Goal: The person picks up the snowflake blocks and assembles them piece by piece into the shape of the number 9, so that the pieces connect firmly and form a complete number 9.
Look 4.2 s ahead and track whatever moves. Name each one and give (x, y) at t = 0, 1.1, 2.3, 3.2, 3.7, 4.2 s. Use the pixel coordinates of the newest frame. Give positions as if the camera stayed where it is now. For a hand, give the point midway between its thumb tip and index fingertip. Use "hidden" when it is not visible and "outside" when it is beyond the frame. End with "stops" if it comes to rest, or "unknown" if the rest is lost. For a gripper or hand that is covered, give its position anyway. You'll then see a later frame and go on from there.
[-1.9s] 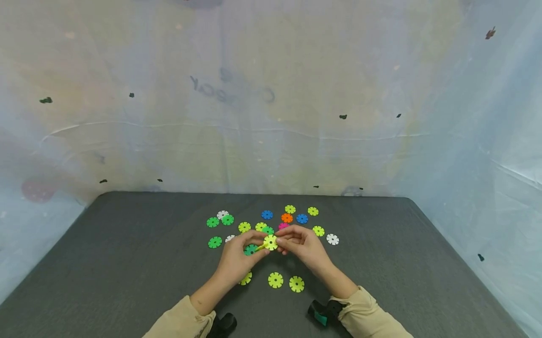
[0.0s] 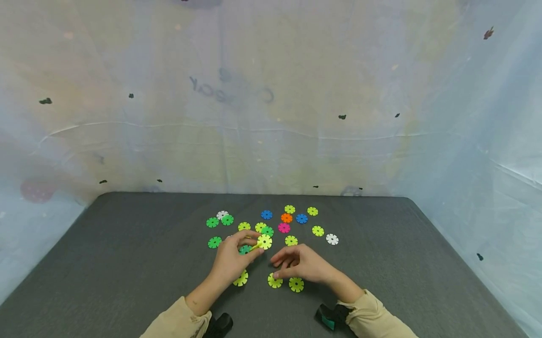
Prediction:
yellow snowflake block: (275, 280) (277, 279) (277, 257) (279, 248) stops
right hand: (269, 271) (272, 281) (273, 258) (276, 250) stops

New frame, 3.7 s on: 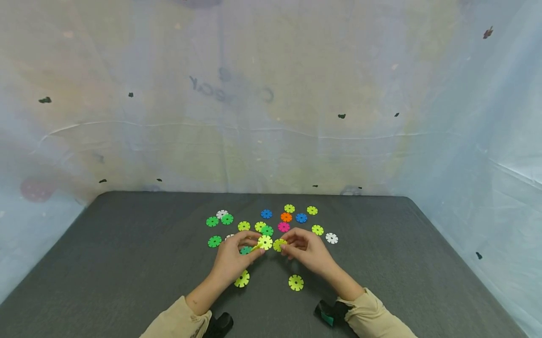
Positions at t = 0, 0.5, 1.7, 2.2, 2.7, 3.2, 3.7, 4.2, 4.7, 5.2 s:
right hand: (277, 247) (276, 246) (274, 248) (278, 252) (277, 251) (277, 249) (280, 255) (283, 268) (286, 278) (288, 286)

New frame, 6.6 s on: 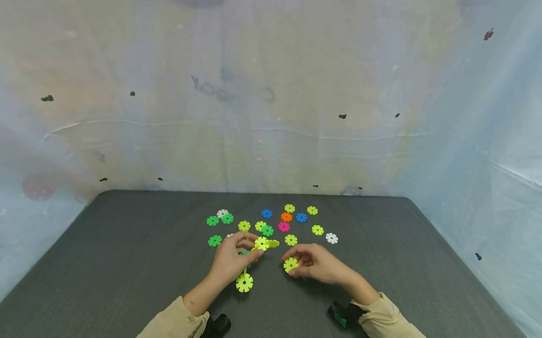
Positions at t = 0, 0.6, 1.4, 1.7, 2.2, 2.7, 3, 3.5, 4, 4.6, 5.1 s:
yellow and green snowflake block chain: (246, 253) (246, 253) (248, 258) (248, 260) (249, 261) (246, 259) (249, 259) (253, 268) (251, 272) (248, 276) (248, 275)
yellow snowflake block: (273, 243) (274, 244) (275, 245) (275, 246) (276, 246) (274, 248) (275, 248) (269, 242) (266, 245) (257, 247) (256, 247)
yellow snowflake block: (291, 266) (290, 256) (290, 245) (289, 246) (287, 246) (285, 250) (285, 249) (278, 238) (275, 240) (266, 240) (265, 240)
right hand: (282, 269) (282, 258) (283, 245) (282, 245) (281, 245) (278, 248) (278, 247) (279, 236) (276, 239) (281, 235) (284, 235)

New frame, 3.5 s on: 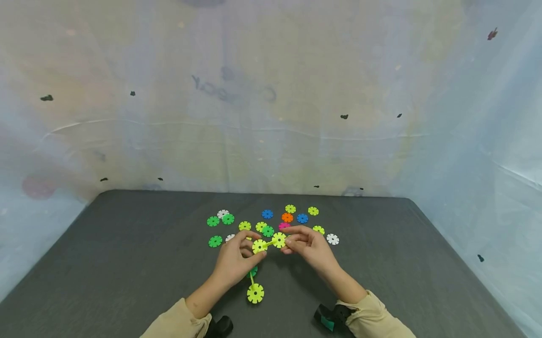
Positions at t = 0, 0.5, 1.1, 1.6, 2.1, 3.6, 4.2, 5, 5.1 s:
yellow and green snowflake block chain: (253, 269) (252, 274) (249, 277) stops
yellow snowflake block: (269, 243) (266, 246) (258, 248) stops
yellow snowflake block: (279, 239) (276, 241) (267, 241) stops
yellow snowflake block: (291, 240) (291, 240) (291, 240) (291, 240) (291, 242) (283, 238) (280, 240) (274, 242) (274, 242)

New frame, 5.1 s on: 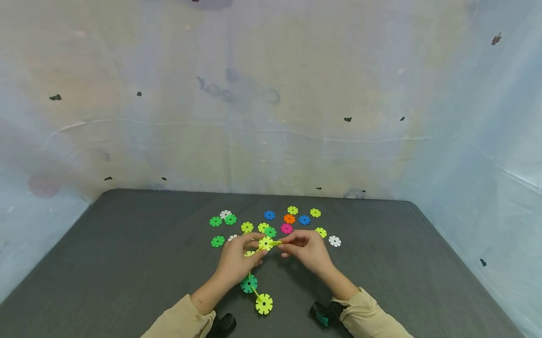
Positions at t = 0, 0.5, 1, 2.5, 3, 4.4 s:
yellow snowflake block: (266, 243) (260, 241) (256, 242) stops
yellow snowflake block: (276, 243) (271, 240) (268, 240) stops
left hand: (263, 245) (258, 243) (256, 242) (252, 244) (251, 245) (253, 248)
right hand: (276, 247) (273, 243) (266, 238) stops

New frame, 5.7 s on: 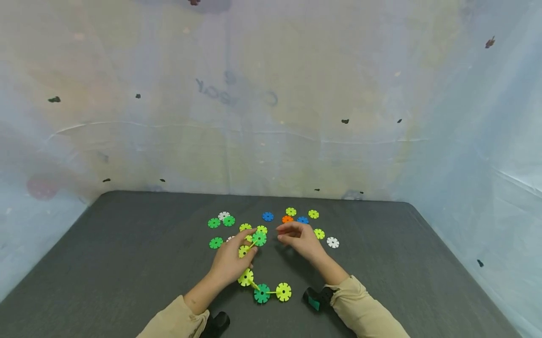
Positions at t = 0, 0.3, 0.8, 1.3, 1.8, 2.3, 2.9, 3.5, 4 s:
pink snowflake block: hidden (284, 233) (283, 237) (286, 242) (281, 237) (279, 236) (274, 240) (271, 242) (267, 242)
right hand: (274, 235) (276, 233) (278, 236) (280, 242) (277, 236) (278, 237) (271, 243) (269, 246) (265, 242)

